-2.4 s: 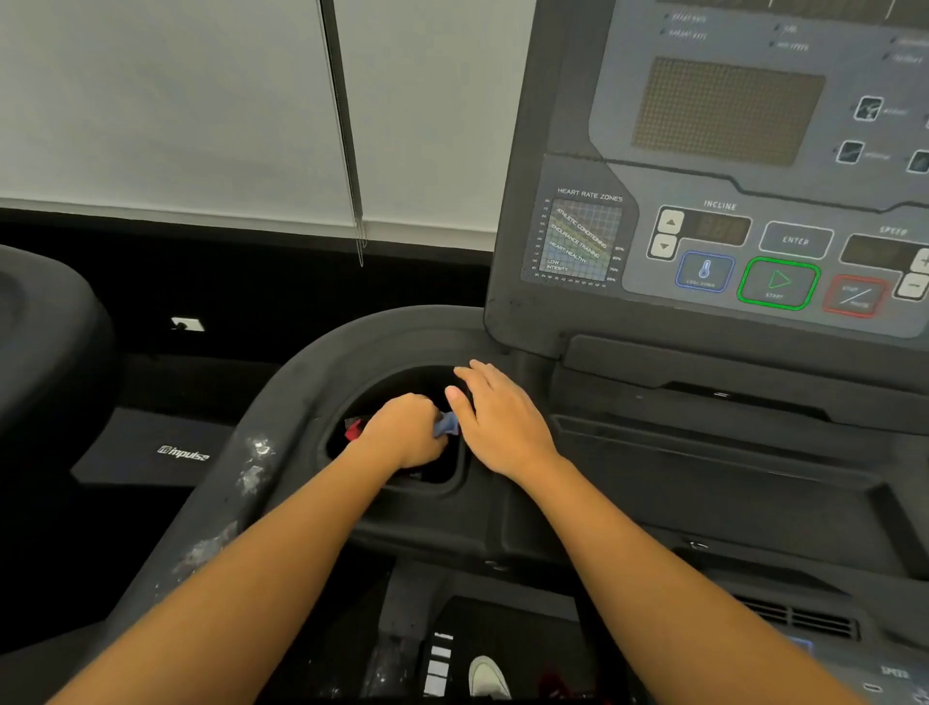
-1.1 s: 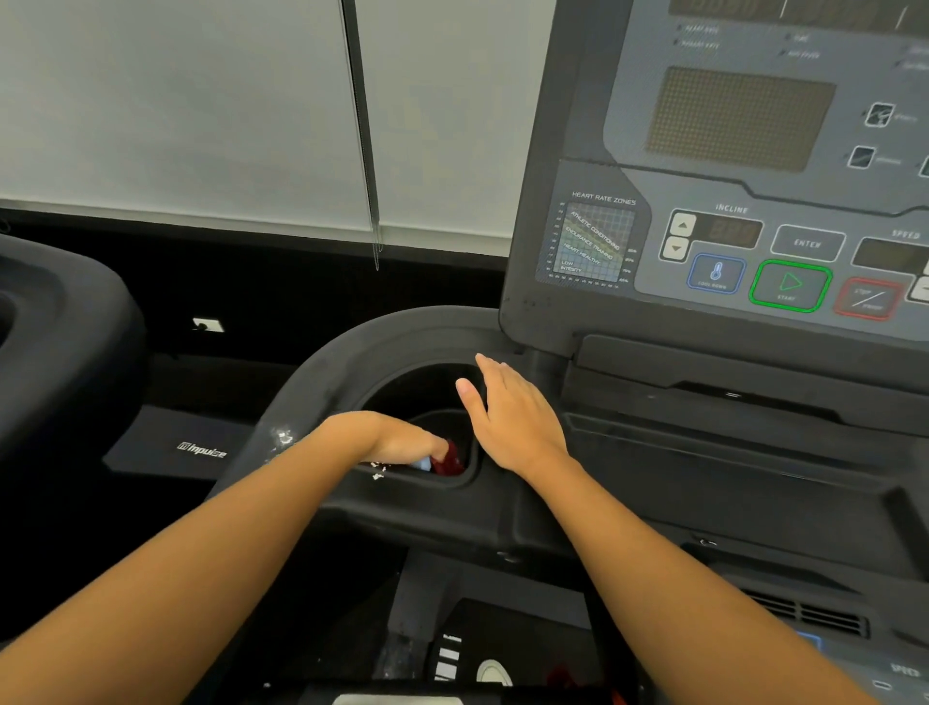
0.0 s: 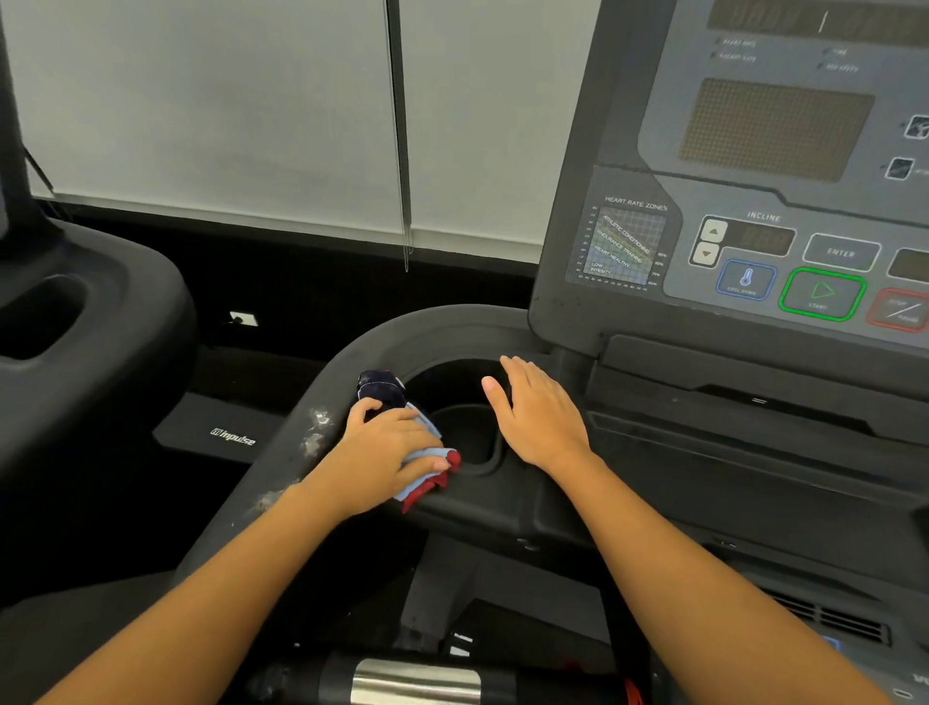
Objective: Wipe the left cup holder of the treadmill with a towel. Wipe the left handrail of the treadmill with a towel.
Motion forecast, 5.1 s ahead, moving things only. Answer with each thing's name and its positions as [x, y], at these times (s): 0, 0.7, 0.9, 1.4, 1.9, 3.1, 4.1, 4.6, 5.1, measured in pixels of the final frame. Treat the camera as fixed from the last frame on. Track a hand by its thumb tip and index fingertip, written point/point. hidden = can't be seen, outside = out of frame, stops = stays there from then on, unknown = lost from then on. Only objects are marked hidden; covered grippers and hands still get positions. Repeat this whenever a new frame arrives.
blue, red and navy towel: [415, 436] [391, 426] [378, 409] [347, 425] [264, 447] [353, 431] [361, 456] [430, 334] [361, 363]
left hand: [451, 462]/[446, 444] [420, 454]/[418, 443] [394, 441]/[398, 433] [297, 356]/[361, 373] [250, 413]/[264, 412] [311, 498]/[269, 451] [312, 496]/[261, 445] [309, 493]/[252, 436] [308, 494]/[254, 436]
right hand: [488, 381]/[505, 354] [489, 383]/[504, 354] [486, 386]/[501, 355] [412, 375]/[412, 344] [243, 473]/[225, 441] [315, 450]/[300, 400] [320, 489]/[315, 435] [396, 340]/[396, 317] [309, 365]/[317, 355]

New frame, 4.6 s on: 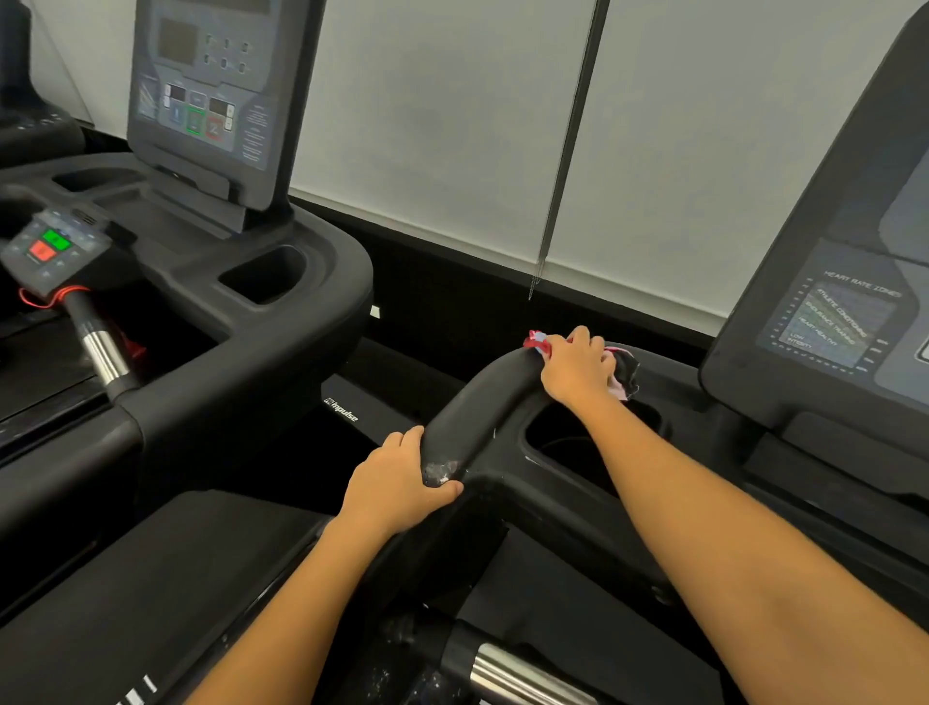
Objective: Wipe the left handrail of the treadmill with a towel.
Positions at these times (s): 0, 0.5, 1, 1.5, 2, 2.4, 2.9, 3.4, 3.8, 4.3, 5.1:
blue, red and navy towel: [584, 363] [520, 373] [483, 420] [515, 419] [561, 393] [513, 456] [450, 480] [433, 467] [408, 496] [416, 491] [418, 499]
left hand: [466, 475]/[424, 411] [465, 475]/[425, 412] [464, 479]/[428, 426] [464, 478]/[423, 413] [463, 477]/[423, 415] [461, 495]/[413, 410] [475, 478]/[450, 418] [469, 459]/[465, 406] [438, 505]/[430, 458] [443, 482]/[431, 444] [447, 512]/[440, 473]
right hand: [552, 361]/[553, 340] [478, 364]/[482, 357] [440, 427]/[431, 415] [510, 418]/[494, 399] [545, 410]/[517, 401] [499, 472]/[479, 461] [504, 433]/[459, 425] [519, 464]/[524, 425] [518, 465]/[525, 430] [519, 464]/[526, 427] [554, 433]/[555, 402]

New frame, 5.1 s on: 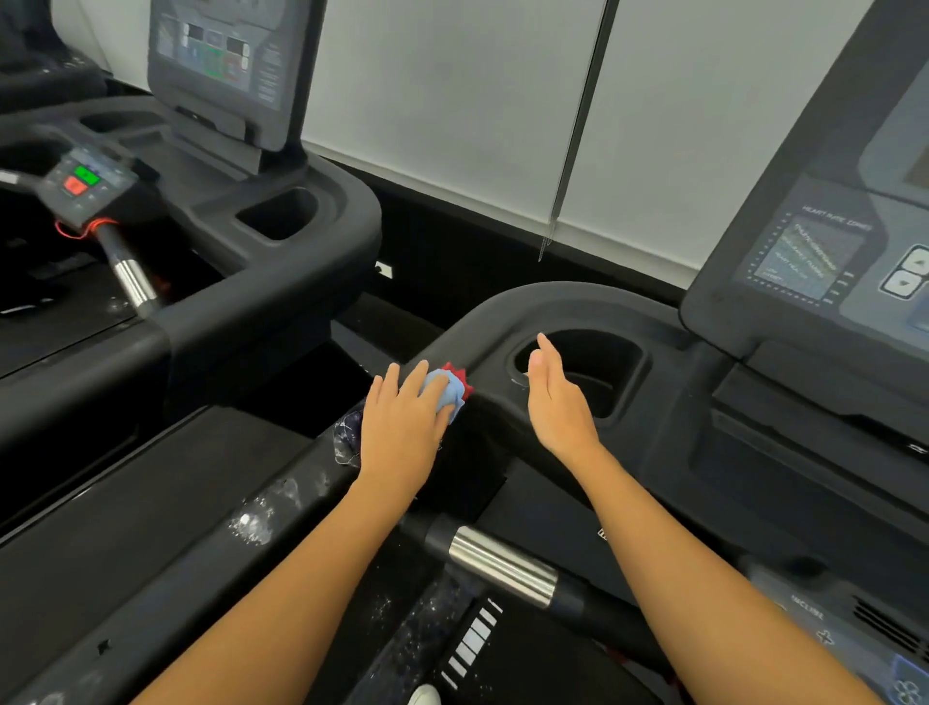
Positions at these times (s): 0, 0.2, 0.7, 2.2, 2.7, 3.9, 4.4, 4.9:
blue, red and navy towel: [412, 410] [478, 402] [467, 391] [372, 429] [337, 465] [369, 470] [313, 493] [319, 488]
left hand: [438, 423]/[433, 389] [507, 431]/[506, 391] [494, 382]/[491, 350] [418, 421]/[385, 383] [376, 478]/[354, 425] [276, 531]/[265, 491] [241, 586]/[181, 532] [239, 586]/[178, 537]
right hand: [536, 353]/[541, 330] [547, 345]/[552, 326] [542, 351]/[550, 331] [496, 390]/[520, 354] [505, 389]/[520, 357] [351, 479]/[346, 441] [274, 493]/[270, 483] [279, 486]/[280, 467]

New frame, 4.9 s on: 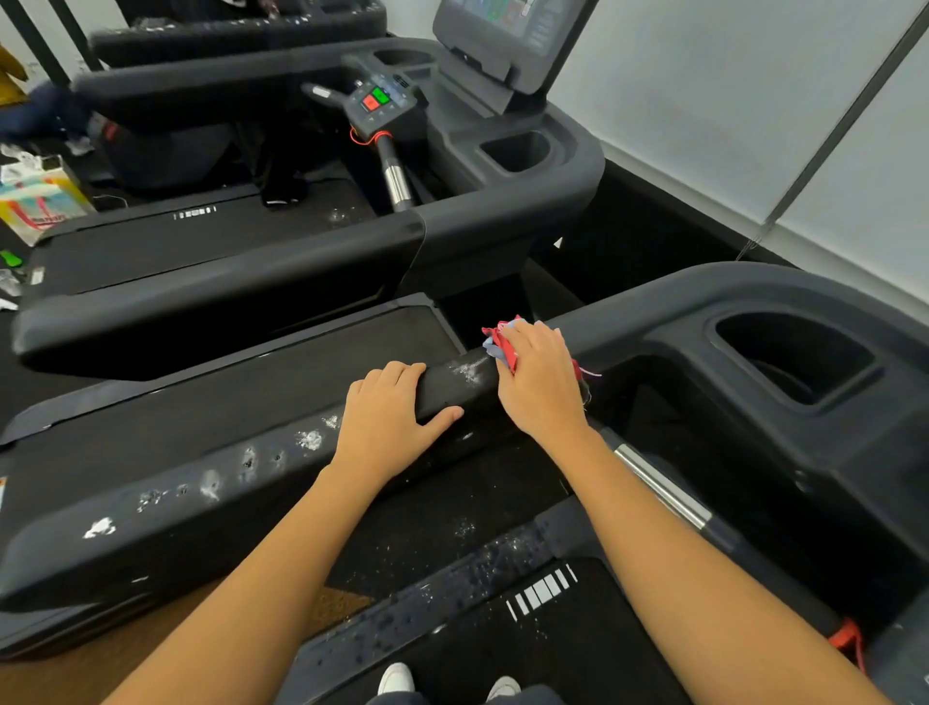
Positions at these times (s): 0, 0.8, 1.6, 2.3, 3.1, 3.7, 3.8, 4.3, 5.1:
blue, red and navy towel: [523, 363] [465, 388] [540, 350] [485, 401] [316, 423] [328, 438] [300, 445] [338, 430] [372, 420]
left hand: [459, 403]/[423, 358] [450, 405]/[426, 368] [457, 400]/[423, 355] [474, 382]/[461, 356] [321, 397]/[264, 366] [387, 421]/[363, 399] [354, 422]/[336, 404] [401, 405]/[389, 389] [436, 423]/[425, 384]
right hand: [497, 349]/[498, 337] [445, 411]/[438, 385] [522, 345]/[520, 344] [501, 360]/[464, 368] [441, 345]/[442, 315] [428, 361]/[431, 368] [433, 360]/[434, 370] [448, 347]/[444, 372] [445, 337]/[445, 373]

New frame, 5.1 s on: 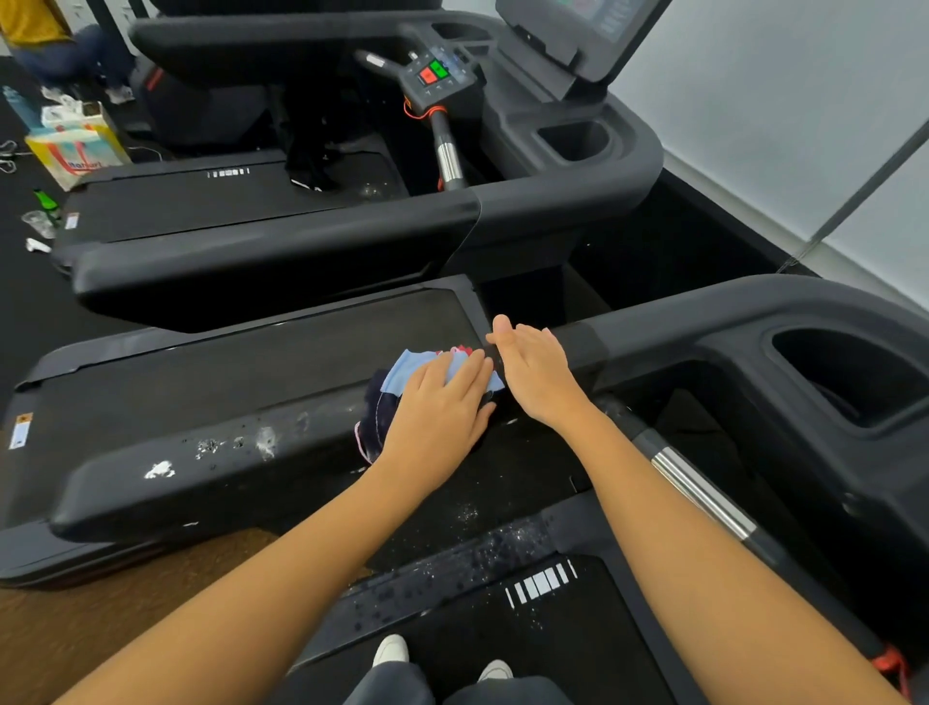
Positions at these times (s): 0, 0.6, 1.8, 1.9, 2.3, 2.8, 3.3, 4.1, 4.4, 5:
blue, red and navy towel: [421, 395] [420, 394] [467, 382] [451, 391] [338, 423] [432, 465] [375, 389] [237, 441] [319, 422] [232, 434]
left hand: [485, 405]/[476, 365] [488, 398]/[470, 357] [526, 395]/[523, 348] [506, 412]/[501, 362] [410, 420]/[390, 389] [413, 394]/[439, 381] [140, 423]/[150, 384] [101, 430]/[129, 456] [93, 430]/[130, 453] [43, 424]/[122, 422]
right hand: [504, 320]/[494, 357] [521, 318]/[492, 330] [542, 309]/[507, 304] [535, 313]/[503, 306] [532, 313]/[497, 312] [417, 427]/[393, 374] [368, 363]/[353, 347] [169, 470]/[187, 434] [269, 420]/[281, 404] [183, 448]/[193, 428]

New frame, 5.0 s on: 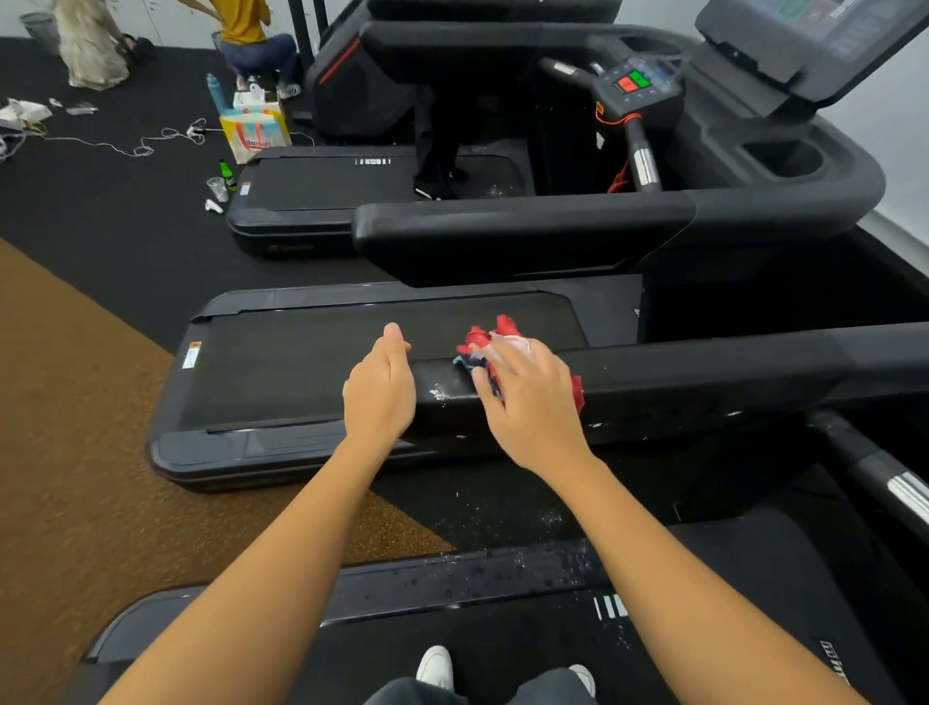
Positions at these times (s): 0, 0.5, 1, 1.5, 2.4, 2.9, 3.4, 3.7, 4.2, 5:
blue, red and navy towel: [515, 366] [471, 380] [454, 383] [442, 381] [461, 473] [484, 474] [479, 410] [455, 413] [466, 406] [683, 451]
left hand: [387, 327]/[411, 342] [377, 324]/[414, 342] [357, 317]/[414, 331] [355, 319]/[417, 334] [408, 395]/[443, 389] [498, 478]/[463, 413] [466, 439]/[522, 399] [436, 430]/[487, 411] [459, 430]/[506, 394] [648, 403]/[666, 363]
right hand: [481, 369]/[479, 356] [444, 406]/[437, 368] [421, 426]/[413, 371] [397, 413]/[398, 360] [451, 456]/[437, 431] [555, 437]/[481, 415] [662, 343]/[644, 316] [601, 360]/[594, 345] [591, 381]/[599, 346] [697, 444]/[698, 419]

